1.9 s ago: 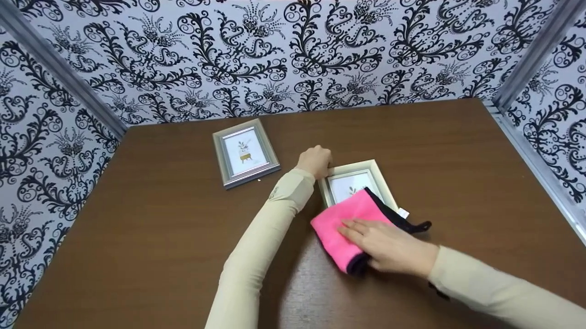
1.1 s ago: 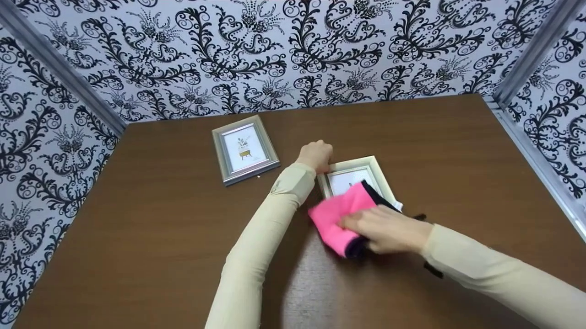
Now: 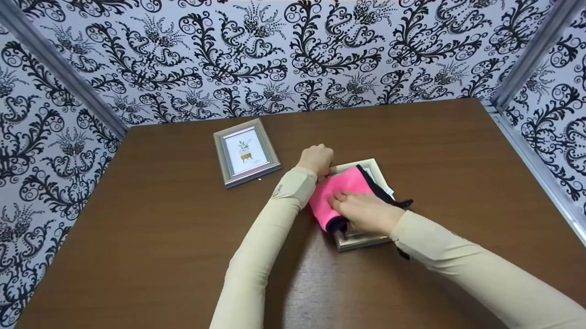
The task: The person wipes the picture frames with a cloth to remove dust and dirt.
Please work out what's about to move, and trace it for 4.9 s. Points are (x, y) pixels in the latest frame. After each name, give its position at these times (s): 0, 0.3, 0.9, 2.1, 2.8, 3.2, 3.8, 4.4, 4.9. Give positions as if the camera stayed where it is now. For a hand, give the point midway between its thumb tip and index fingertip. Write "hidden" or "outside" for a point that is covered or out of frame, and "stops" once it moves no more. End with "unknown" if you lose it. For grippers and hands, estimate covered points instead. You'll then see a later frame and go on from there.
pink cloth with black trim: (344, 196) (353, 221) (351, 245) (356, 240) (345, 203) (350, 232) (346, 197) (336, 183) (336, 182)
left hand: (330, 169) (330, 170) (330, 170) (331, 174) (329, 174) (331, 175) (305, 195) (349, 245) (354, 243)
right hand: (341, 212) (347, 232) (332, 271) (335, 271) (322, 229) (342, 255) (351, 212) (339, 200) (332, 198)

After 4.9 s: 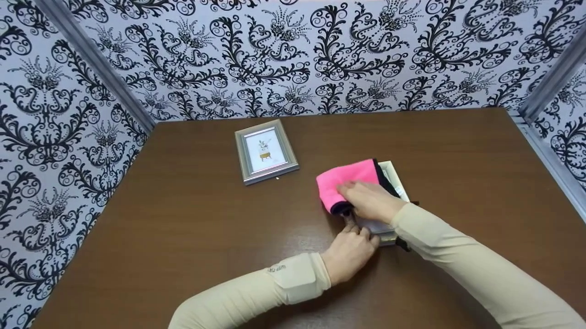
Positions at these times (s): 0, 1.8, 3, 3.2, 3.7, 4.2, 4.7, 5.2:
pink cloth with black trim: (353, 185) hidden (356, 178) (351, 184) (372, 159) (351, 189) (373, 160) (402, 169)
cream-gold picture frame: (375, 201) (379, 204) (385, 223) (385, 223) (385, 224) (384, 224) (387, 224) (386, 219)
left hand: (368, 247) (365, 246) (361, 248) stops

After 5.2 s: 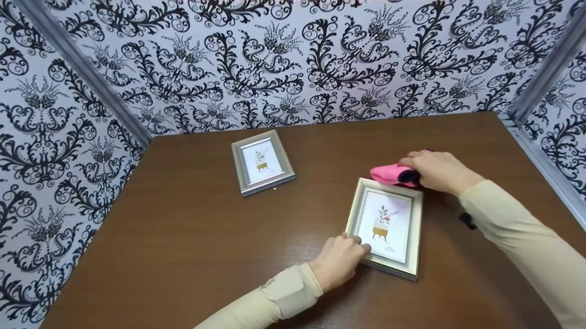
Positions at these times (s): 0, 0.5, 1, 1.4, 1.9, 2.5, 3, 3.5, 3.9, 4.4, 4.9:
pink cloth with black trim: (398, 175) (435, 179) (453, 180) (453, 184) (449, 187) (433, 192) (429, 194) (414, 190) (403, 192) (391, 188) (353, 198)
cream-gold picture frame: (384, 226) (396, 196) (400, 163) (401, 151) (397, 153) stops
silver-grey picture frame: (262, 162) (262, 162) (262, 162) (262, 162) (262, 162) (263, 159) (265, 161) (282, 181) (299, 202) (337, 232) (366, 254)
left hand: (358, 257) (368, 231) (376, 193) (378, 176) (355, 171) (269, 184) (260, 190) (279, 213) (300, 239) (333, 276) (354, 302)
right hand: (410, 175) (449, 180) (462, 181) (469, 186) (464, 188) (448, 193) (442, 196) (428, 191) (415, 191) (407, 188) (366, 198)

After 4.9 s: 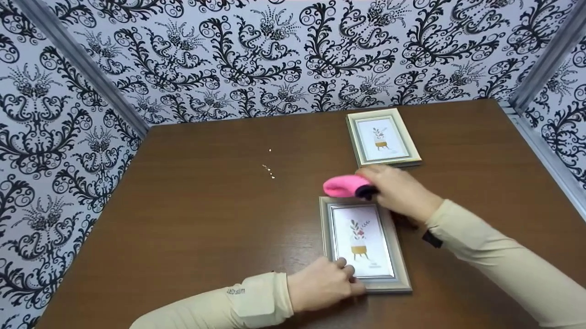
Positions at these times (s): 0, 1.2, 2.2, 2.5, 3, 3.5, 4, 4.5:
pink cloth with black trim: (351, 186) (350, 185) (328, 186) (361, 183) (337, 186) (334, 186) (355, 183) (350, 189)
left hand: (351, 288) (342, 285) (342, 285) (342, 286) (342, 285) (342, 286) (344, 279) (346, 275)
right hand: (363, 186) (358, 199) (332, 201) (369, 199) (341, 202) (339, 201) (364, 196) (354, 204)

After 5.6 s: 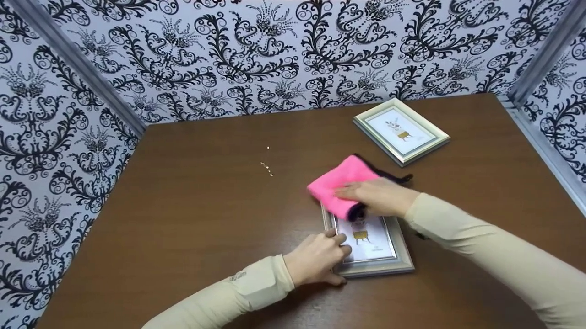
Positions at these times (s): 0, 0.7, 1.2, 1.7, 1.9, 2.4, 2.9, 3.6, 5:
pink cloth with black trim: (345, 186) (377, 168) (391, 195) (383, 176) (379, 167) (395, 208) (392, 196) (378, 175) (377, 173)
silver-grey picture frame: (363, 228) (360, 219) (358, 213) stops
left hand: (345, 272) (341, 263) (340, 255) stops
right hand: (352, 202) (379, 176) (391, 209) (379, 188) (378, 182) (397, 225) (392, 212) (381, 191) (381, 186)

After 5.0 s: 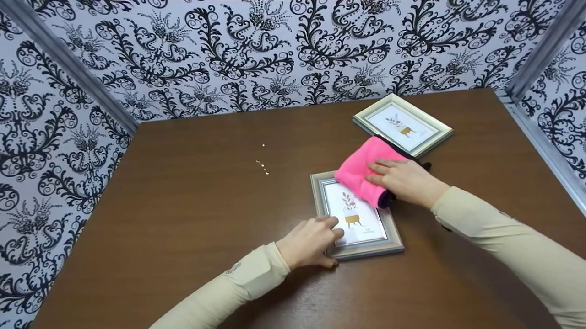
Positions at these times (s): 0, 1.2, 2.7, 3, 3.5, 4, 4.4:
pink cloth with black trim: (374, 171) (374, 179) (338, 186) (368, 181) (358, 191) (338, 199) (376, 200)
right hand: (378, 184) (382, 194) (343, 203) (366, 198) (353, 214) (350, 216) (377, 217)

